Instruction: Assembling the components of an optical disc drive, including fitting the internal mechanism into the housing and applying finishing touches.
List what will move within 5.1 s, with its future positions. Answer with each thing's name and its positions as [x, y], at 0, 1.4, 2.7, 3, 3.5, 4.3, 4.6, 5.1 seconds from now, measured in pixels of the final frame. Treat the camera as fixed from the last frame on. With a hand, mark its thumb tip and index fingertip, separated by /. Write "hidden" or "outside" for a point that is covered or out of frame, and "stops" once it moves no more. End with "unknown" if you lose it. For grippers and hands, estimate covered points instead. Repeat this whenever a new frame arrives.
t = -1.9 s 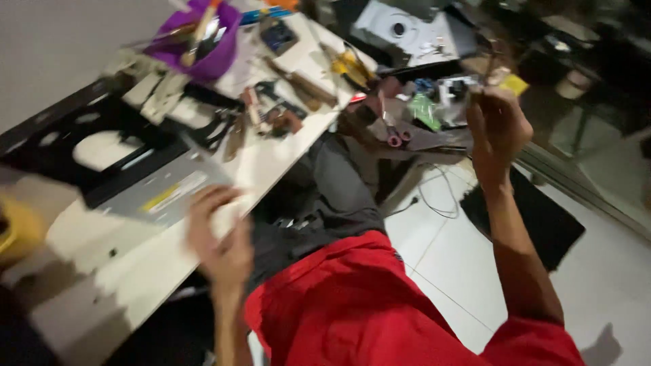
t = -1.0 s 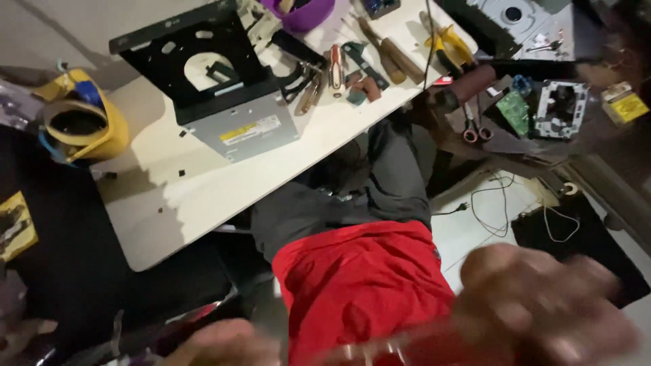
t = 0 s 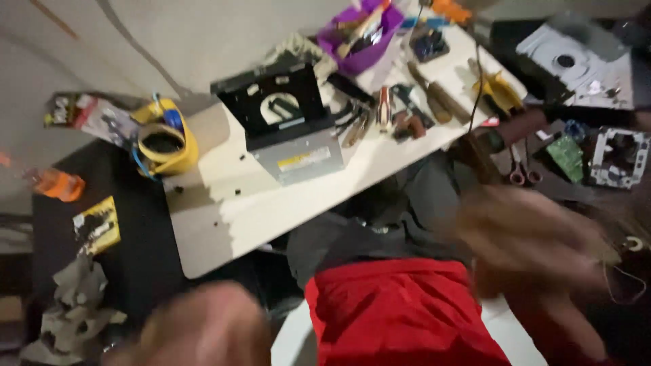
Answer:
silver optical disc drive with black tray: [292, 142] [291, 115] [291, 92] [294, 92] [287, 97] [288, 98] [291, 103] [292, 104]
left hand: [145, 272]/[140, 183] [241, 106]/[247, 86] [275, 82]/[245, 66] [277, 82]/[248, 69] [272, 84]/[242, 72] [278, 111]/[248, 96] [240, 99]/[252, 106] [246, 101]/[246, 123]
right hand: [395, 202]/[394, 202] [325, 118]/[322, 87] [325, 76]/[325, 51] [326, 78]/[325, 52] [322, 92]/[322, 52] [329, 90]/[324, 46] [276, 131]/[268, 122] [246, 126]/[252, 128]

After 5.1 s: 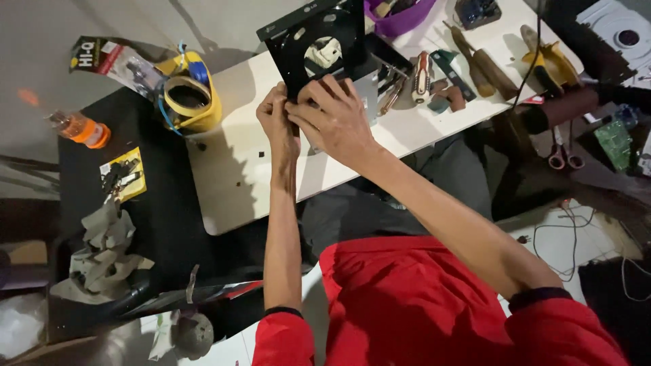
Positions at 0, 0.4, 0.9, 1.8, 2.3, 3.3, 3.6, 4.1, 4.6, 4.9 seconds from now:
silver optical disc drive with black tray: [331, 91] [334, 92] [335, 91] [329, 82] [329, 82] [325, 100] [323, 108] [329, 111] [332, 111] [336, 109]
left hand: [284, 86]/[282, 108] [282, 92]/[291, 102] [316, 101]/[283, 71] [305, 80]/[277, 59] [305, 78]/[270, 55] [299, 102]/[283, 78] [296, 111]/[283, 86] [362, 137]/[289, 86] [357, 129]/[291, 86] [359, 135]/[297, 98]
right hand: [286, 110]/[291, 112] [301, 119]/[292, 113] [381, 138]/[379, 122] [394, 140]/[390, 140] [394, 141]/[390, 142] [368, 120]/[375, 89] [363, 135]/[373, 108] [351, 155]/[369, 133] [356, 110]/[358, 117] [363, 115]/[363, 124]

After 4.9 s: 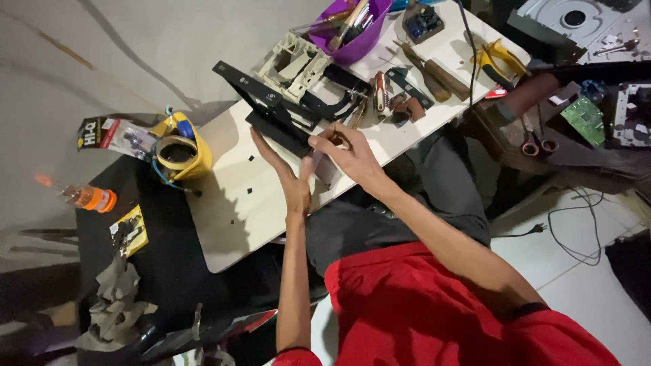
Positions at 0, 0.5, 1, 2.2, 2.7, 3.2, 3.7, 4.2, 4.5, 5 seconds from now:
silver optical disc drive with black tray: [290, 137] [285, 139] [272, 139] [268, 121] [270, 121] [278, 135] [282, 139] [284, 143] [291, 132] [292, 133]
left hand: [316, 156]/[255, 133] [321, 155]/[266, 141] [272, 158]/[251, 143] [254, 118]/[235, 116] [256, 126]/[241, 120] [272, 149]/[257, 131] [301, 152]/[278, 146] [318, 156]/[260, 153] [320, 160]/[261, 156] [242, 113]/[243, 100]
right hand: [312, 138]/[318, 145] [305, 163]/[310, 161] [332, 162]/[330, 159] [336, 170]/[332, 170] [335, 171]/[331, 169] [333, 171]/[329, 170] [336, 175]/[332, 171] [317, 205]/[312, 171] [325, 188]/[313, 151] [312, 188]/[319, 148]

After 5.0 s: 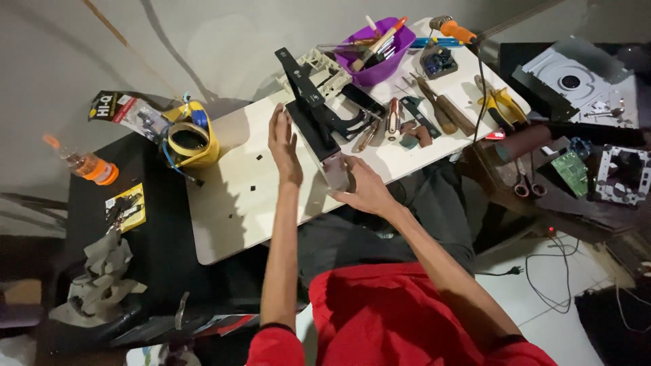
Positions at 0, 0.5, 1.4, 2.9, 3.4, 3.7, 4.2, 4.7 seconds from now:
left hand: [281, 114]/[280, 104] [272, 79]/[296, 82] [276, 85]/[305, 99] [294, 39]/[299, 32] [298, 49]/[315, 73] [300, 51]/[313, 74] [312, 87]/[300, 87] [310, 87]/[301, 91]

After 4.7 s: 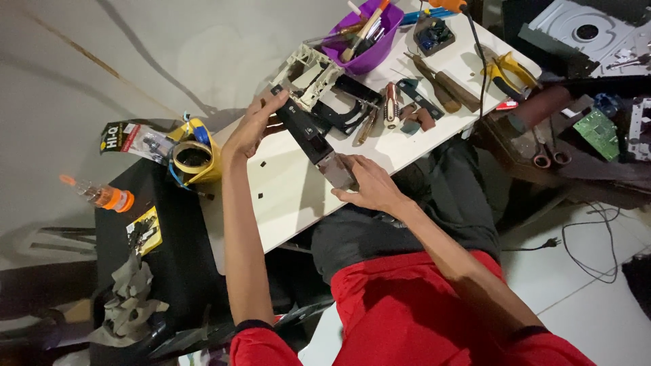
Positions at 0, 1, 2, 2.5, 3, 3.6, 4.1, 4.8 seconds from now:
left hand: [288, 93]/[285, 96] [299, 109]/[284, 95] [315, 173]/[286, 129] [316, 174]/[285, 128] [318, 176]/[285, 131] [329, 181]/[284, 135] [336, 175]/[276, 134] [291, 145]/[295, 146]
right hand: [335, 191]/[340, 159] [334, 189]/[339, 159] [330, 191]/[339, 158] [332, 190]/[337, 161] [328, 192]/[337, 162] [329, 193]/[338, 162] [328, 194]/[339, 161] [345, 177]/[345, 151]

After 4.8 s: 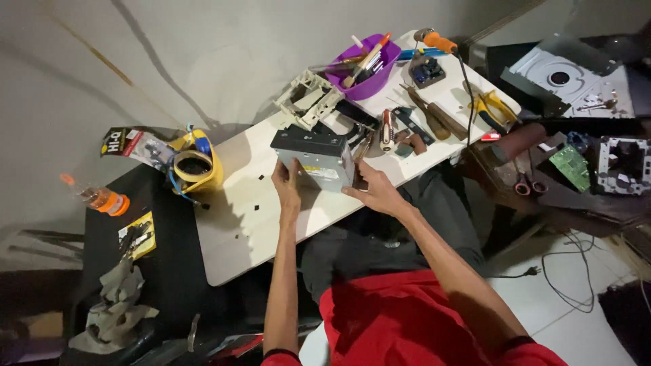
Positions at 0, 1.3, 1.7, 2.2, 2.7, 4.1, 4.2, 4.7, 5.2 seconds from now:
silver optical disc drive with black tray: [313, 160] [316, 163] [314, 170] [321, 174] [319, 173] [323, 174] [319, 179] [317, 183] [314, 176]
left hand: [296, 157]/[299, 159] [299, 153]/[286, 156] [280, 152]/[296, 160] [286, 145]/[305, 160] [288, 166]/[297, 179] [296, 194]/[257, 176] [302, 198]/[264, 167] [308, 200]/[274, 188] [309, 187]/[285, 181]
right hand: [346, 190]/[347, 166] [349, 182]/[346, 167] [328, 208]/[336, 173] [326, 218]/[340, 172] [355, 192]/[365, 171] [352, 184]/[352, 163] [353, 185]/[350, 162] [356, 175]/[348, 150] [350, 175]/[351, 159]

